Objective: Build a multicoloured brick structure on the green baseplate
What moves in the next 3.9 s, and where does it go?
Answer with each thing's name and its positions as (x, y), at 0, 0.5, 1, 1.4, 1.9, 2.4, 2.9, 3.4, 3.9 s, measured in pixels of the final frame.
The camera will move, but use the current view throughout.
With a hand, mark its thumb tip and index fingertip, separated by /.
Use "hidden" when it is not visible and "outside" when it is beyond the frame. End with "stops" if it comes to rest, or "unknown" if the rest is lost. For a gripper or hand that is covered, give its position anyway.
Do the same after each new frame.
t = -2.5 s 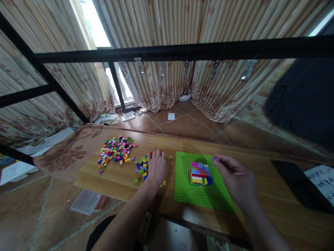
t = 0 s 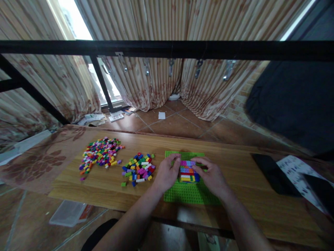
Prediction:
small lilac brick: (193, 163) (194, 163) (195, 163) (195, 166) (199, 157) (179, 164) (159, 171) (138, 179) (199, 163)
left hand: (179, 159)/(182, 157) (193, 163)/(192, 157) (193, 164)/(191, 157) (193, 164)/(191, 155) (194, 165)/(198, 159) (121, 144)/(123, 142) (100, 146)/(101, 144) (118, 144)/(117, 143) (171, 160)/(172, 157)
right hand: (194, 165)/(190, 161) (192, 166)/(189, 162) (192, 166)/(188, 162) (194, 167)/(191, 159) (200, 157)/(200, 153) (154, 181)/(151, 178) (133, 190)/(128, 184) (135, 182)/(131, 181) (198, 163)/(197, 161)

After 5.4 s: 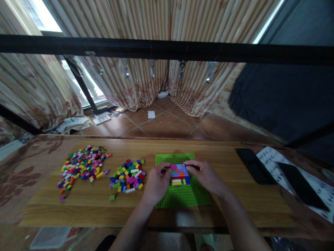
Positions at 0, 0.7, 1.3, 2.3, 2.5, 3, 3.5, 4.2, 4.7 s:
left hand: (170, 170)/(173, 166) (168, 167)/(171, 164) (171, 167)/(177, 167) (172, 167)/(177, 169) (170, 168)/(174, 166) (107, 178)/(111, 174) (112, 180)/(115, 179) (109, 179)/(114, 174) (143, 174)/(146, 169)
right hand: (187, 167)/(181, 165) (191, 160)/(185, 160) (185, 164)/(181, 167) (179, 171)/(178, 164) (178, 171)/(177, 162) (172, 184)/(170, 166) (173, 182)/(171, 164) stops

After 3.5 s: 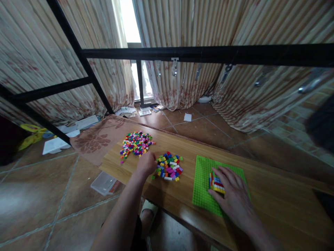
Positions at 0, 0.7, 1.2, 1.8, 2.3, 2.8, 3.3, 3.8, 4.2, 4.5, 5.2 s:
small blue brick: hidden hidden (187, 166) (222, 180) (227, 181) (262, 177) (243, 180) (219, 176) (219, 175) (226, 173) (231, 175)
left hand: (154, 162)/(156, 162) (153, 160)/(156, 158) (189, 167)/(190, 163) (224, 182)/(224, 162) (226, 181)/(223, 164) (211, 172)/(211, 168) (212, 172)/(213, 170) (213, 173)/(219, 173) (217, 171)/(221, 174) (220, 171)/(220, 175) (219, 172)/(219, 172)
right hand: (211, 188)/(212, 169) (212, 188)/(213, 168) (213, 188)/(218, 167) (220, 188)/(220, 173) (226, 187)/(224, 177) (262, 182)/(259, 173) (245, 183)/(240, 179) (224, 177)/(219, 174) (222, 176)/(219, 173) (228, 175)/(225, 172) (227, 174)/(227, 169)

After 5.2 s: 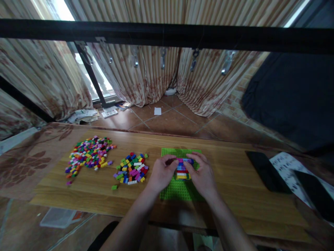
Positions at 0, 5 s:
left hand: (179, 161)/(180, 160) (151, 156)/(154, 157)
right hand: (186, 162)/(186, 156) (221, 194)/(217, 185)

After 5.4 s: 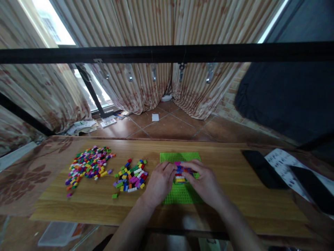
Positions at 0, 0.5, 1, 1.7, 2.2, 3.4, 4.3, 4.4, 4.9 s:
left hand: (175, 171)/(178, 172) (176, 170)/(179, 170) (176, 166)/(176, 168) (177, 166)/(176, 167) (178, 166)/(177, 168) (171, 159)/(174, 158) (176, 166)/(174, 158) (175, 166)/(173, 158) (135, 168)/(138, 165)
right hand: (184, 173)/(179, 167) (182, 170)/(178, 171) (182, 169)/(179, 171) (181, 169)/(179, 171) (183, 167)/(183, 167) (195, 158)/(191, 154) (191, 164)/(189, 156) (194, 161)/(190, 155) (206, 158)/(203, 155)

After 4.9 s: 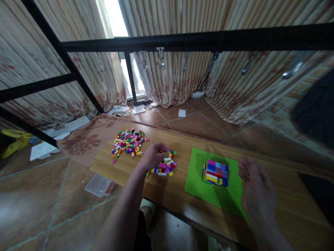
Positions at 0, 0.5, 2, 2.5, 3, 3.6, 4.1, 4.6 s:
magenta brick: (163, 166) (163, 166) (211, 167) (220, 167) (214, 169) stops
left hand: (169, 153)/(171, 152) (162, 166)/(164, 165) (215, 168)/(214, 166) (208, 165)/(208, 161) (211, 167)/(213, 167) (207, 170)/(212, 171) (210, 169)/(212, 169) (211, 169)/(211, 169)
right hand: (251, 165)/(245, 162) (252, 163)/(247, 160) (219, 170)/(215, 165) (224, 170)/(220, 167) (220, 171)/(215, 170) (217, 171)/(213, 172) (218, 171)/(216, 172) (219, 170)/(217, 171)

